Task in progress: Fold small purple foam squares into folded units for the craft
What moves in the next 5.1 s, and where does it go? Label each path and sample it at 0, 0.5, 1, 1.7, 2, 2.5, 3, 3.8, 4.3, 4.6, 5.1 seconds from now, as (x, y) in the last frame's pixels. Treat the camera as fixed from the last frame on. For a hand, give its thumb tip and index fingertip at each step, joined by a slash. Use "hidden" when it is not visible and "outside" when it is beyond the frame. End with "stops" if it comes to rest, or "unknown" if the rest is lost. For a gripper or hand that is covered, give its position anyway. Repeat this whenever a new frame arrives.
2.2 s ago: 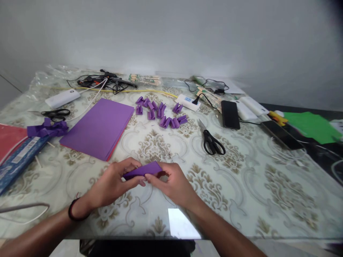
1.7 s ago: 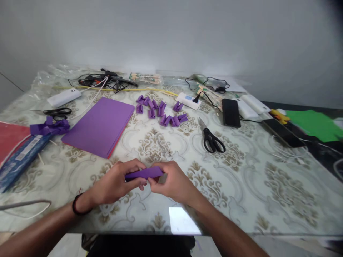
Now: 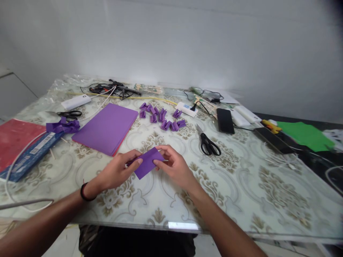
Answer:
folded purple sheet: (148, 162) (146, 164) (142, 165) (140, 172) (141, 169) (142, 169) (145, 168) (145, 172) (146, 160) (144, 162) (149, 167)
left hand: (142, 160)/(142, 164) (144, 159)/(138, 166) (143, 160)/(144, 143) (141, 160)/(145, 151) (143, 162)/(144, 155) (142, 164)/(143, 153) (141, 156)/(144, 155) (145, 163)/(144, 145) (139, 153)/(139, 156) (138, 152)/(136, 157) (138, 157)/(144, 154)
right hand: (153, 160)/(153, 150) (155, 157)/(157, 145) (149, 166)/(147, 150) (151, 165)/(149, 161) (153, 167)/(154, 166) (150, 168)/(151, 171) (150, 161)/(151, 158) (143, 166)/(147, 168) (155, 156)/(155, 159) (151, 159)/(150, 161) (160, 158)/(155, 155)

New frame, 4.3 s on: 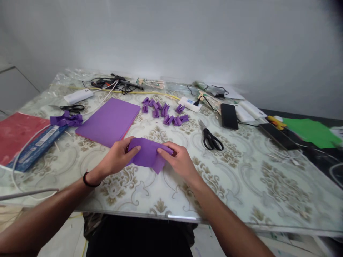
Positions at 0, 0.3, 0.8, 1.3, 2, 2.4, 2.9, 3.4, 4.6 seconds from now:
folded purple sheet: (148, 153) (146, 155) (152, 160) (151, 161) (146, 148) (148, 151) (151, 154) (151, 155) (147, 165)
left hand: (141, 147)/(141, 149) (140, 145)/(138, 150) (141, 150)/(147, 148) (142, 153)/(146, 153) (136, 144)/(141, 142) (139, 149)/(144, 145) (141, 154)/(147, 153) (138, 156)/(149, 162) (150, 158)/(148, 155)
right hand: (157, 150)/(158, 152) (154, 152)/(153, 154) (163, 151)/(158, 148) (157, 152)/(158, 152) (160, 162)/(154, 154) (155, 170)/(151, 155) (158, 166)/(155, 155) (157, 163)/(156, 158) (146, 159)/(149, 161)

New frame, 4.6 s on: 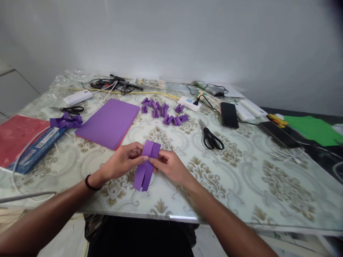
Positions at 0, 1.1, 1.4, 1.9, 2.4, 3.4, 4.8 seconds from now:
left hand: (149, 158)/(148, 156) (149, 159)/(149, 155) (147, 157)/(146, 145) (150, 160)/(147, 159) (148, 156)/(145, 154) (148, 172)/(149, 161) (150, 168)/(148, 178)
right hand: (146, 160)/(148, 161) (152, 154)/(151, 148) (150, 154)/(153, 160) (150, 155)/(150, 157) (148, 170)/(137, 165) (144, 176)/(146, 174) (148, 160)/(150, 166)

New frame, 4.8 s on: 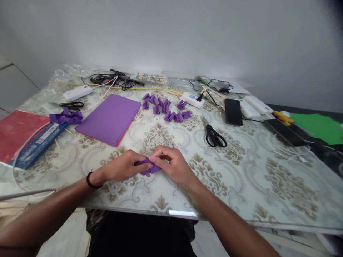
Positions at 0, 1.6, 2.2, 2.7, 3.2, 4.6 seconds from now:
folded purple sheet: (150, 166) (150, 154) (151, 154) (152, 152) (150, 155) (146, 155)
left hand: (151, 165)/(149, 175) (149, 152)/(137, 160) (151, 152)/(140, 162) (151, 152)/(145, 159) unknown
right hand: (149, 157)/(151, 163) (152, 154)/(162, 163) (153, 152)/(162, 160) (154, 151)/(163, 158) (153, 155)/(155, 157) (151, 164)/(150, 162)

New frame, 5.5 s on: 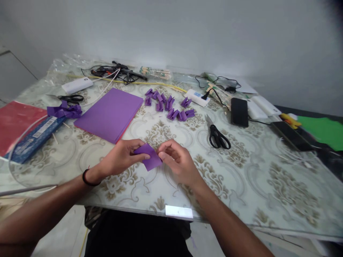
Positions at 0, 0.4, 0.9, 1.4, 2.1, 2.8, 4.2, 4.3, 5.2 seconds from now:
folded purple sheet: (148, 156) (147, 158) (145, 163) (145, 158) (154, 148) (155, 148) (151, 150) stops
left hand: (151, 157)/(146, 157) (149, 150)/(143, 158) (146, 146)/(136, 158) (149, 147)/(141, 156) (145, 147)/(147, 137) (149, 158)/(151, 159) (151, 154)/(145, 157) (150, 154)/(145, 157) (151, 153)/(144, 139)
right hand: (155, 154)/(156, 154) (153, 160)/(151, 153) (152, 177)/(147, 163) (152, 168)/(150, 166) (159, 152)/(158, 154) (160, 152)/(160, 150) (156, 153)/(162, 157) (156, 153)/(163, 157) (155, 151)/(161, 144)

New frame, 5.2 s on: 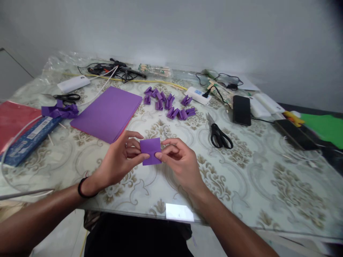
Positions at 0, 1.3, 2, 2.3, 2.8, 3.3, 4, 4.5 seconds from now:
left hand: (150, 155)/(143, 140) (151, 157)/(147, 164) (153, 160)/(151, 163) (151, 155)/(137, 167) (153, 161)/(149, 158) (152, 159)/(148, 164) (151, 154)/(141, 162) (152, 156)/(145, 164)
right hand: (154, 153)/(161, 145) (154, 152)/(158, 162) (154, 153)/(159, 164) (154, 153)/(161, 165) (152, 155)/(157, 165) (151, 155)/(157, 164) (152, 152)/(161, 162) (150, 156)/(155, 163)

